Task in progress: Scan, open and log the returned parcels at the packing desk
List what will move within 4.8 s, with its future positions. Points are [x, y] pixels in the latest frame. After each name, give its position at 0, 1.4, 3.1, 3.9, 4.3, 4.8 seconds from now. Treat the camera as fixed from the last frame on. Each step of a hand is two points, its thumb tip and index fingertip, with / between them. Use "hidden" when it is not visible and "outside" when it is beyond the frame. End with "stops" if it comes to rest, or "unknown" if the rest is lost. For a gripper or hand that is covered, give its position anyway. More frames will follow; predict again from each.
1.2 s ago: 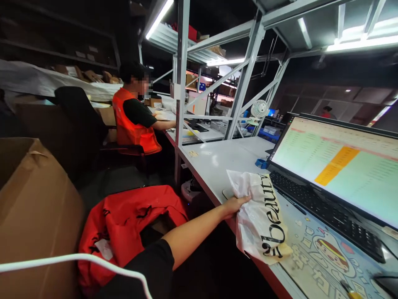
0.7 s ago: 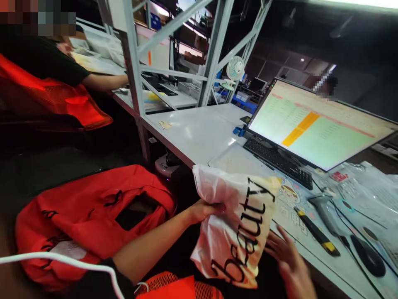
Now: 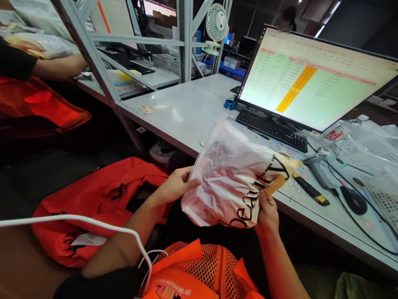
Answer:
white plastic bag printed 'beauty': [235, 179] [204, 213] [204, 235] [195, 230] [196, 228] [197, 235]
left hand: [202, 185]/[203, 182] [193, 194]/[190, 185] [194, 221]/[202, 222] [196, 193]/[194, 190] [199, 191]/[194, 188] [208, 202]/[204, 199]
right hand: [259, 191]/[255, 188] [224, 216]/[223, 218] unknown

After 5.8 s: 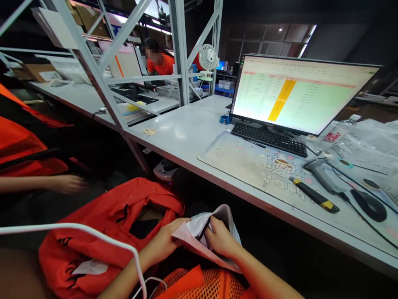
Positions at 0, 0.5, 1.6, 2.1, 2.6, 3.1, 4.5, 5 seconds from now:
white plastic bag printed 'beauty': [208, 237] [207, 229] [205, 237] [205, 235] [209, 234] [210, 239] [209, 236] [201, 216]
black and lilac garment: [204, 230] [216, 225] [208, 241] [209, 239] [210, 237] [211, 239] [209, 238] [205, 225]
left hand: [187, 240]/[193, 223] [183, 232]/[185, 232] [174, 243]/[179, 230] [177, 242]/[180, 229] [174, 233]/[175, 225] [175, 234]/[174, 234] [174, 233]/[170, 232] unknown
right hand: [200, 223]/[201, 220] [218, 218]/[217, 220] [250, 210]/[238, 210] [228, 238]/[233, 224] [238, 219]/[246, 229] [241, 223]/[249, 233] [239, 224]/[246, 235] [244, 233]/[246, 238]

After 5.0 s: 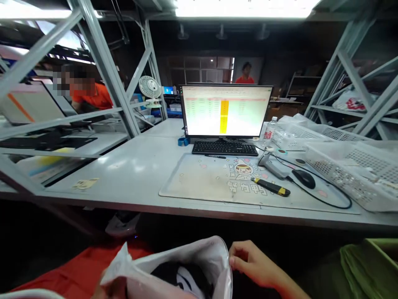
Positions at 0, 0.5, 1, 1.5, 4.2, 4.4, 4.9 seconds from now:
white plastic bag printed 'beauty': [174, 270] [190, 187] [213, 174] [203, 172] [198, 175] [199, 177] [199, 179]
grey handheld barcode scanner: [272, 165] [272, 165] [272, 165] [272, 165] [264, 164] [258, 168] [264, 163]
right hand: [226, 262]/[231, 265] [283, 172]/[280, 177] [238, 175]/[239, 178] [216, 212]/[210, 197] [273, 176]/[273, 174] [269, 180]/[268, 180] [266, 172]/[269, 169]

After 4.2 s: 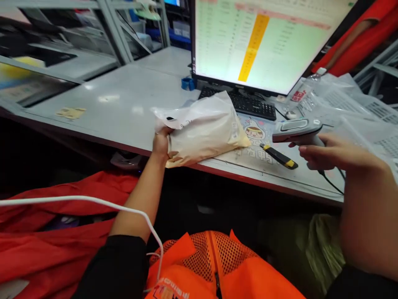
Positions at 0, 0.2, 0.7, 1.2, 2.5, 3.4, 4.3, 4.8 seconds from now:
white plastic bag printed 'beauty': [202, 130] [202, 133] [203, 135] [194, 139] [180, 120] [203, 132] [203, 130] [204, 122]
grey handheld barcode scanner: [300, 134] [293, 136] [285, 133] [286, 134] [286, 134] [286, 134] [286, 134] hidden
black computer mouse: [323, 154] [323, 154] [323, 154] [315, 148] [313, 153] hidden [316, 137] [316, 137]
black and lilac garment: hidden hidden hidden hidden [184, 105] [202, 129] [204, 125] [207, 117]
left hand: [172, 127]/[173, 124] [173, 128]/[173, 123] [174, 128]/[175, 125] [170, 122]/[169, 124] [176, 144]/[168, 133] [182, 147]/[175, 129] [194, 158]/[190, 125] [192, 151]/[188, 123]
right hand: [296, 150]/[293, 148] [290, 154]/[284, 152] [279, 142]/[283, 140] [306, 147]/[309, 142] [310, 153]/[312, 148] unknown

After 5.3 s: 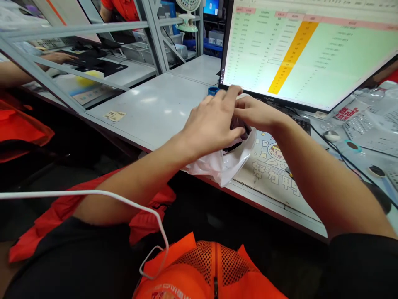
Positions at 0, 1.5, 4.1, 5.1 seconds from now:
white plastic bag printed 'beauty': [223, 156] [219, 151] [158, 120] [158, 120]
black computer mouse: [381, 198] hidden [363, 188] [361, 192]
left hand: [243, 132]/[239, 96] [234, 127]/[227, 128] [219, 100]/[218, 101] [243, 117]/[237, 107]
right hand: [221, 113]/[227, 121] [230, 128]/[234, 127] [358, 188]/[362, 179] [356, 192]/[361, 183]

